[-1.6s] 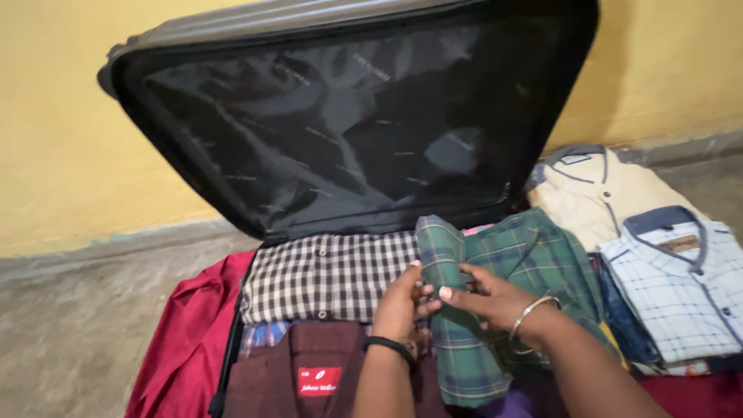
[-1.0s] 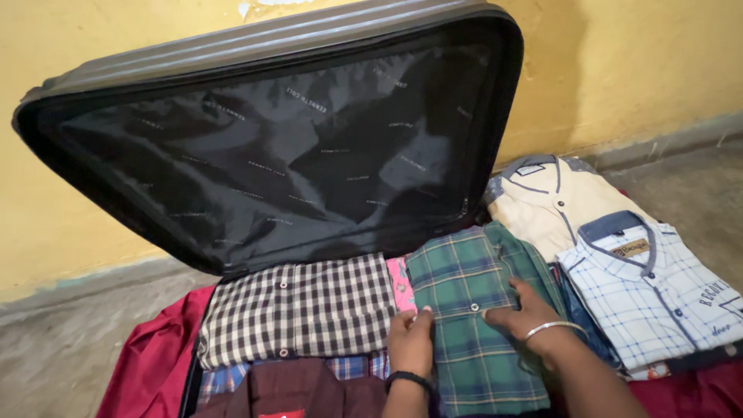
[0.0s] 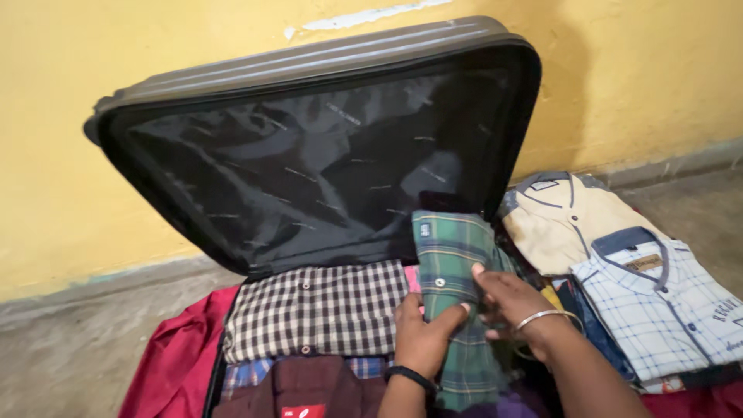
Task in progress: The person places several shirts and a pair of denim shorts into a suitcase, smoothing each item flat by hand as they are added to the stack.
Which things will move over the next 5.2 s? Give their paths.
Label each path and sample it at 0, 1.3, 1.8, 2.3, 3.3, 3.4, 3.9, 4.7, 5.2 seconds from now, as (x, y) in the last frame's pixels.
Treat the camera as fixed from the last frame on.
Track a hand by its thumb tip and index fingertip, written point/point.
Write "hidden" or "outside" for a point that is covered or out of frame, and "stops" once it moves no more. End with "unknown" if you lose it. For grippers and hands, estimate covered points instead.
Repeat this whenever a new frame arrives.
green plaid shirt: (462, 300) (435, 307) (415, 315) (424, 300) (414, 328) (415, 331) (424, 315) (390, 306) (432, 322)
left hand: (461, 306)/(437, 298) (353, 278)/(384, 269) (372, 300)/(380, 289) (417, 292)/(387, 272) (361, 310)/(353, 310) (368, 307)/(335, 314) (408, 293)/(364, 291) (391, 302)/(379, 284) (322, 320)/(334, 320)
right hand: (481, 274)/(481, 283) (489, 297)/(457, 297) (453, 290)/(441, 289) (456, 273)/(426, 289) (483, 287)/(447, 311) (465, 308)/(450, 316) (477, 299)/(451, 301) (394, 360)/(403, 256) (514, 278)/(516, 264)

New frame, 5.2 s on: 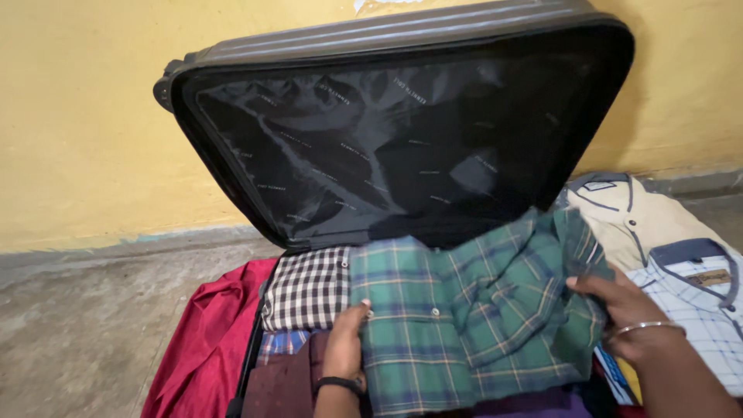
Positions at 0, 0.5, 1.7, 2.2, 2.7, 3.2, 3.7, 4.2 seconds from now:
green plaid shirt: (476, 316) (479, 327) (488, 321) (493, 322) (502, 325) (521, 315) (521, 322) (555, 322)
left hand: (363, 302)/(371, 303) (386, 325)/(370, 314) (373, 309)/(387, 315) (379, 314)/(365, 306) (415, 319)/(377, 291) (491, 308)/(486, 290) (459, 325)/(435, 318) (500, 293)/(513, 304)
right hand: (572, 279)/(569, 265) (525, 291)/(535, 275) (414, 314)/(418, 306) (420, 319)/(439, 295) (435, 322)/(437, 293) (494, 307)/(507, 304) (506, 311)/(538, 291) (545, 281)/(555, 299)

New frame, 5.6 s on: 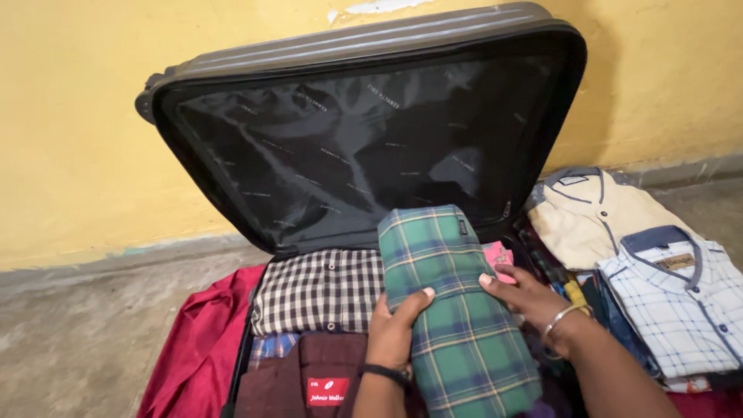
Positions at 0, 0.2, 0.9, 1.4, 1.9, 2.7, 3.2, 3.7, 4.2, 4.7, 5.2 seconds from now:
green plaid shirt: (455, 311) (441, 293) (489, 358) (476, 358) (472, 287) (469, 264) (463, 250) (457, 257) (458, 261) stops
left hand: (428, 292)/(427, 278) (445, 296)/(416, 260) (445, 345)/(422, 324) (425, 342)/(375, 338) (426, 279)/(394, 273) (415, 241)/(391, 239) (460, 259)/(431, 238) (455, 268)/(428, 249) (449, 274)/(427, 252) (465, 282)/(439, 254) (461, 282)/(437, 251)
right hand: (484, 280)/(493, 275) (502, 250)/(496, 263) (522, 327)/(514, 338) (526, 331)/(524, 334) (528, 269)/(526, 270) (520, 242)/(544, 241) (521, 243)/(522, 240) (497, 247)/(501, 244) (499, 263)/(508, 232) (478, 282)/(481, 258) (491, 256)/(500, 243)

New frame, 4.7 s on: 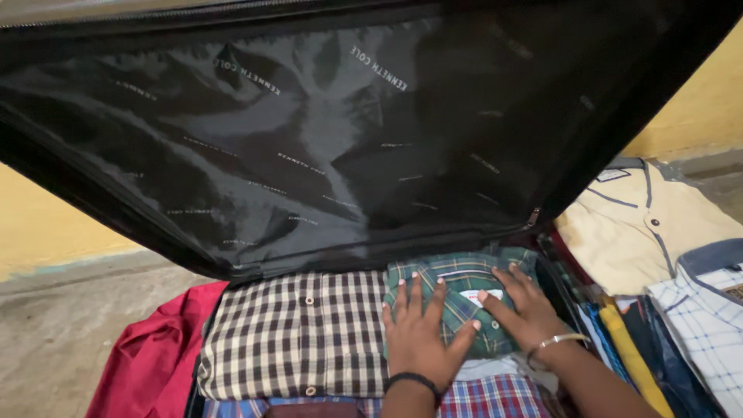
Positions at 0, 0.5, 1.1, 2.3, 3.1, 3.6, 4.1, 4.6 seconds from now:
left hand: (475, 325)/(439, 282) (469, 325)/(436, 278) (469, 314)/(427, 275) outside/(238, 409) outside/(241, 402) outside/(346, 390) outside/(347, 387) outside/(337, 390)
right hand: (483, 310)/(485, 278) (502, 282)/(510, 262) (463, 294)/(485, 253) outside outside outside outside outside

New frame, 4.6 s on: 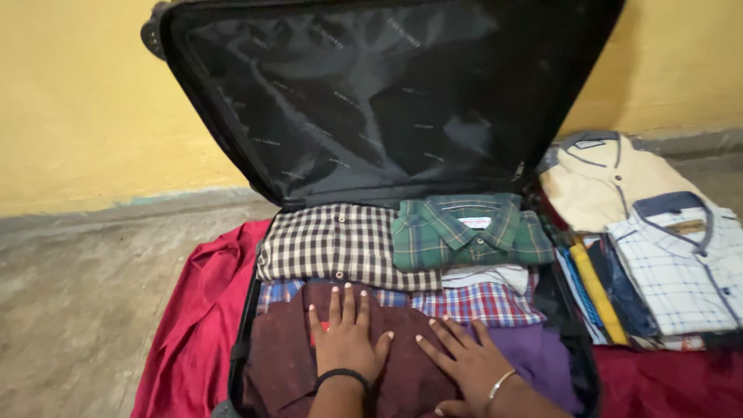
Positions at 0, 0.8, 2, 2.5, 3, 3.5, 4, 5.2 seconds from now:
white shirt with blue checks: (679, 265) (679, 265) (647, 240) (493, 249) (462, 244) (486, 276) (480, 288) (490, 282)
left hand: (389, 335)/(362, 290) (560, 306)/(554, 245) (611, 246)/(589, 254) (431, 179)/(496, 173) (484, 267)/(451, 212) (374, 269)/(379, 242) (382, 284)/(378, 272) (363, 259)/(376, 265)
right hand: (443, 412)/(422, 338) (583, 270)/(589, 253) (657, 228)/(659, 221) (548, 241)/(524, 244) (459, 241)/(461, 229) (570, 223)/(562, 220) (572, 231)/(588, 218) (413, 266)/(415, 265)

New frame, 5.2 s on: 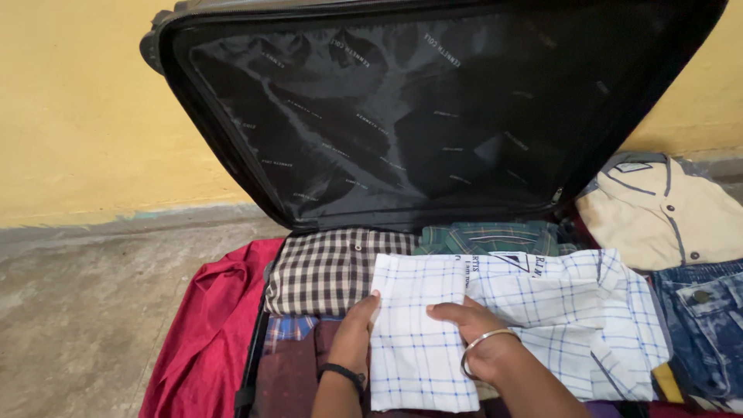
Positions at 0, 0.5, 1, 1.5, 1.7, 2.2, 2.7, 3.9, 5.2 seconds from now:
white shirt with blue checks: (517, 327) (519, 328) (522, 326) (518, 328) (518, 325) (543, 326) (547, 329) (534, 336) (548, 337)
left hand: (374, 294)/(387, 297) (374, 291)/(402, 298) (391, 304)/(400, 301) (396, 306)/(399, 295) (393, 300)/(388, 288) (461, 281)/(450, 275) (451, 301)/(436, 299) (472, 280)/(479, 287) (530, 315)/(532, 283)
right hand: (431, 307)/(431, 301) (423, 314)/(413, 305) (427, 298)/(414, 305) (422, 318)/(442, 297) (434, 310)/(452, 287) (461, 281)/(452, 284) (497, 319)/(485, 300) (514, 324)/(505, 293) (594, 298)/(555, 302)

